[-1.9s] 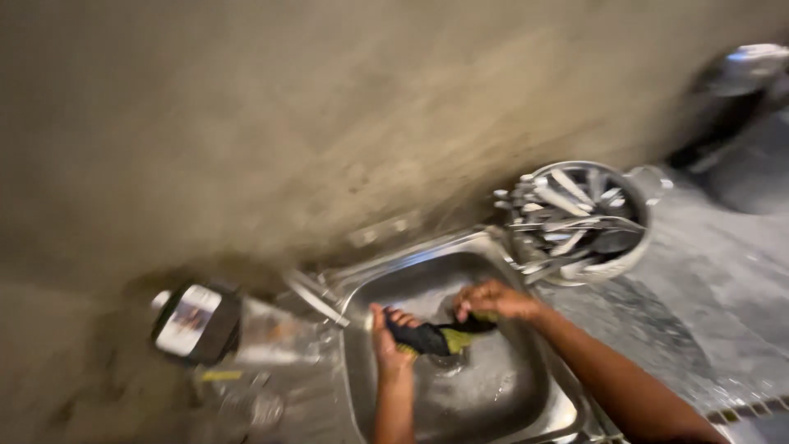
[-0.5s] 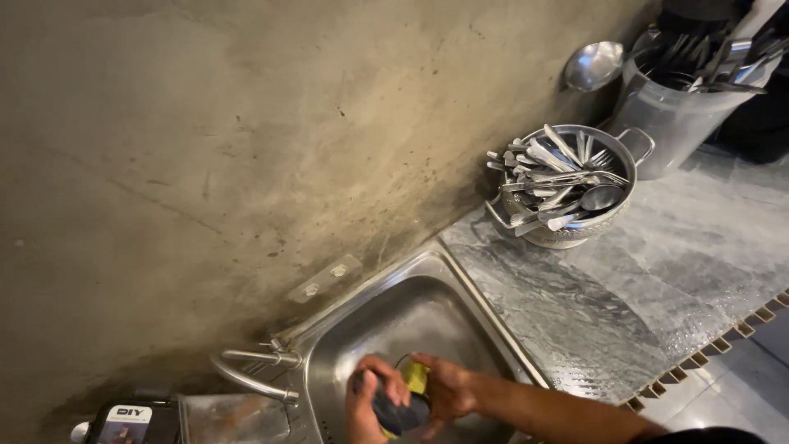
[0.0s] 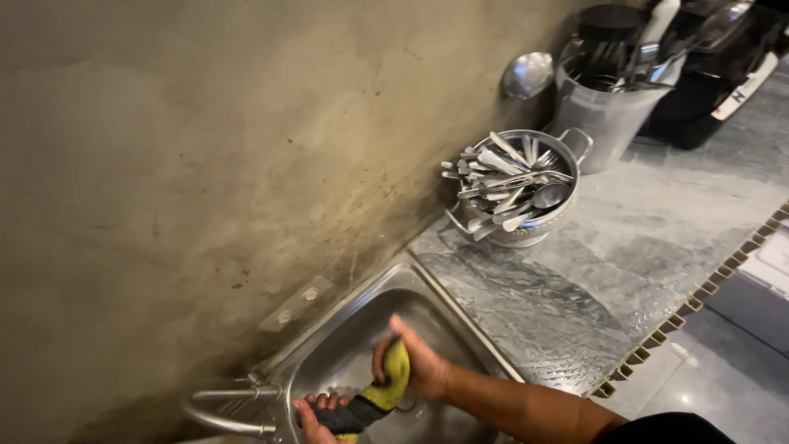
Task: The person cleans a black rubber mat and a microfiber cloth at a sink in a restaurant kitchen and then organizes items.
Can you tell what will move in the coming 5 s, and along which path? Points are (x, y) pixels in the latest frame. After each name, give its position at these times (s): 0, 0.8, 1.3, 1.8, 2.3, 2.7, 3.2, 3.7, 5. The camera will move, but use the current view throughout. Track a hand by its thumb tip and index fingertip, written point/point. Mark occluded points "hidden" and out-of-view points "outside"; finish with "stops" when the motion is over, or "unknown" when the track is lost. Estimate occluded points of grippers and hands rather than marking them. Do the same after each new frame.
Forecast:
black and yellow microfiber cloth: (367, 405) (360, 412) (418, 407) (408, 408) (408, 413) outside (389, 411) (402, 391) (373, 387)
left hand: (296, 405)/(312, 398) (307, 437)/(325, 421) (365, 422)/(378, 421) (397, 409)/(411, 401) outside/(390, 429) (363, 383)/(389, 400) (395, 371)/(394, 402) (410, 377)/(409, 390) (366, 382)/(362, 390)
right hand: (396, 319)/(385, 372) (384, 408)/(373, 371) (433, 406)/(428, 417) unknown

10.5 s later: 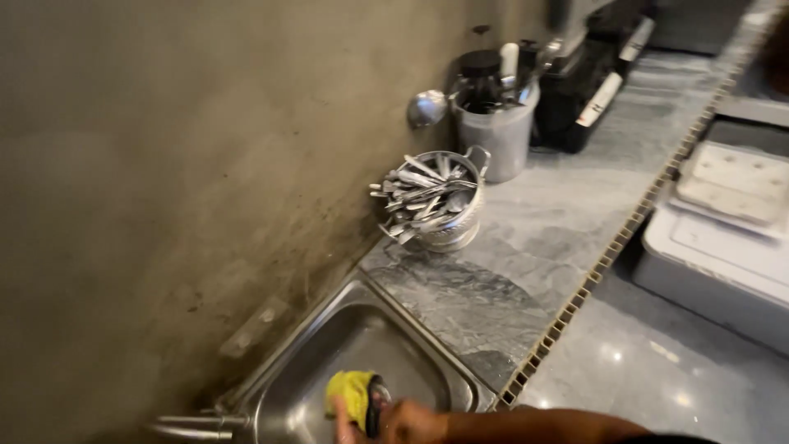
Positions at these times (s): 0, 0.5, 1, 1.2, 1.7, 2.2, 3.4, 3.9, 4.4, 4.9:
black and yellow microfiber cloth: (355, 398) (382, 357) (429, 330) (458, 334) (576, 338) (493, 316) (436, 321) (415, 287) (331, 279) (307, 283)
left hand: (333, 397)/(365, 385) (418, 379)/(398, 353) (394, 308)/(385, 286) (478, 356)/(424, 301) (452, 367)/(462, 342) (519, 328)/(504, 301) (472, 391)/(473, 371) (449, 284)/(422, 263) (340, 254)/(322, 250) (302, 266)/(289, 259)
right hand: (384, 425)/(384, 425) (399, 337)/(381, 326) (445, 314)/(442, 303) (453, 316)/(455, 309) (652, 295)/(642, 286) (532, 323)/(496, 310) (524, 347)/(510, 342) (448, 271)/(445, 253) (454, 255)/(453, 236) (448, 246)/(450, 230)

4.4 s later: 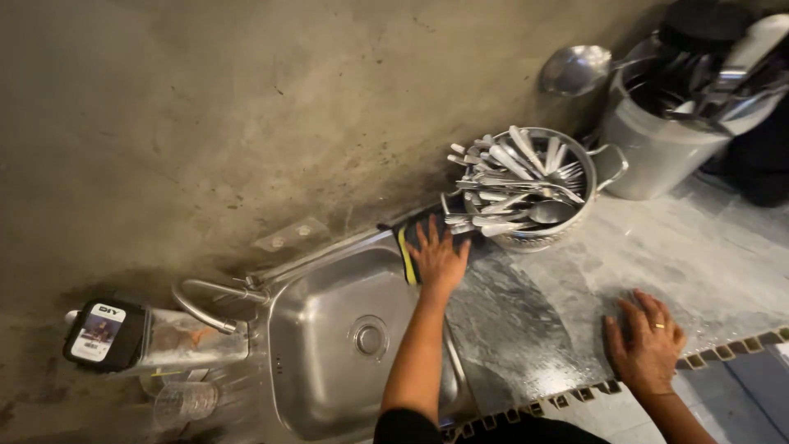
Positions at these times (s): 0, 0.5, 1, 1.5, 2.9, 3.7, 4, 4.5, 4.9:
black and yellow microfiber cloth: (432, 243) (405, 232) (447, 302) (584, 367) (648, 332) stops
left hand: (468, 242)/(449, 226) (420, 231)/(410, 216) (483, 310)/(460, 280) (646, 396)/(607, 346) (607, 269)/(576, 249) (581, 218)/(573, 194) (582, 200)/(579, 176) (580, 202)/(574, 191) (532, 214)/(534, 209)
right hand: (608, 322)/(620, 301) (607, 308)/(620, 291) (592, 334)/(607, 311) (700, 361)/(711, 335) (662, 343)/(655, 324) (673, 324)/(666, 317) (671, 325)/(663, 317) (665, 317)/(655, 307) (688, 305)/(678, 285)

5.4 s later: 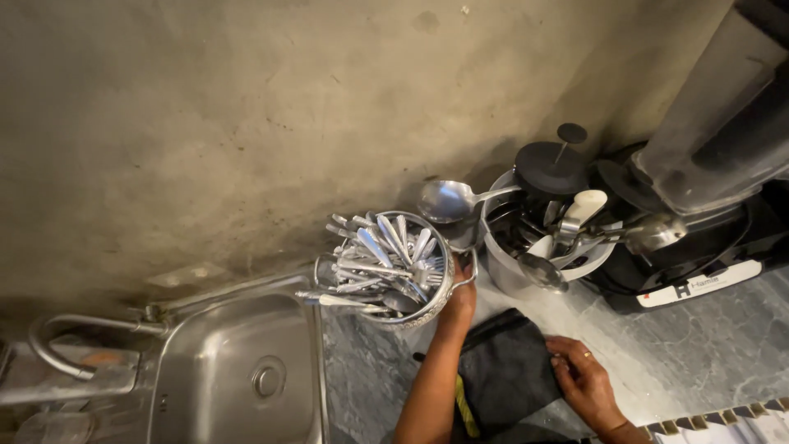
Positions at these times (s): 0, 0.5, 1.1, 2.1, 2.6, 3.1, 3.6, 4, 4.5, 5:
steel muddler with black tip: hidden (466, 311) (488, 368) (572, 254) (332, 336) (317, 331) (320, 321) (329, 328) (374, 315) (540, 295)
steel ladle: (446, 201) (446, 201) (446, 201) (446, 201) (464, 206) (462, 160) (593, 68) (551, 170) hidden hidden
black French press lid with plunger: (551, 166) (551, 166) (551, 166) (551, 166) (551, 166) (551, 166) (551, 166) (565, 178) (584, 193) (603, 209)
left hand: (468, 265)/(457, 254) (451, 338)/(437, 322) (390, 364)/(390, 348) (446, 210)/(422, 180) (252, 382)/(247, 371) (253, 386)/(261, 358) (263, 354)/(241, 338) (275, 357)/(252, 342) (316, 324)/(286, 303) (455, 220)/(428, 188)
right hand: (555, 361)/(550, 348) (552, 358)/(548, 340) (564, 374)/(561, 356) (574, 394)/(568, 379) (451, 248)/(409, 217) (472, 193)/(446, 146) (570, 146)/(535, 19) (553, 213)/(507, 155) (538, 249)/(513, 194) (610, 186)/(610, 154)

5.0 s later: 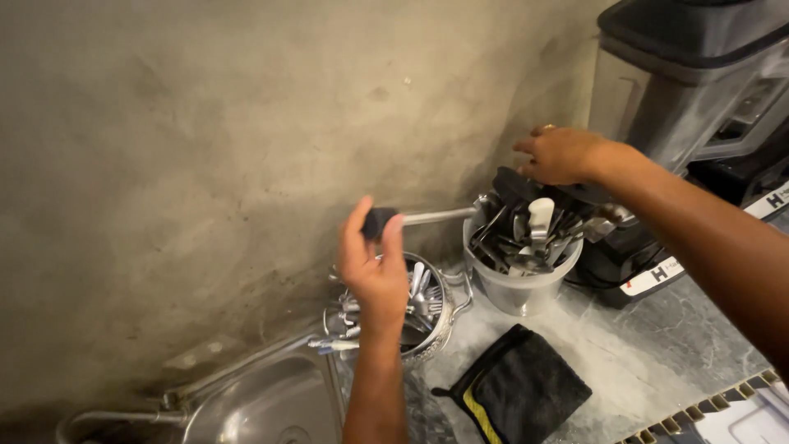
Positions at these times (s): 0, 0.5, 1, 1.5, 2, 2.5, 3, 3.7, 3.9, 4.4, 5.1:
black and yellow microfiber cloth: (520, 387) (520, 387) (520, 387) (520, 387) (520, 387) (502, 375) (459, 350) (430, 308) (421, 308) (456, 364) (473, 413)
steel muddler with black tip: (422, 218) (490, 196) (487, 207) (483, 223) (437, 199) stops
black French press lid with plunger: (518, 187) (511, 200) (513, 209) (462, 208) stops
left hand: (395, 223)/(365, 203) (466, 191)/(446, 168) (472, 189)/(456, 163) (465, 193)/(447, 164) (483, 354)/(461, 322) (531, 396)/(510, 357) (485, 360)/(464, 330) (435, 315)/(423, 293) (427, 315)/(409, 296) (479, 380)/(469, 348) (392, 325)/(375, 304)
right hand: (522, 170)/(515, 146) (504, 174)/(499, 170) (496, 158)/(486, 153) (498, 183)/(487, 154) (552, 337)/(546, 308) (519, 330)/(524, 293) (554, 373)/(551, 339) (546, 349)/(536, 323) (534, 321)/(525, 296) (513, 296)/(513, 278) (502, 269)/(498, 245)

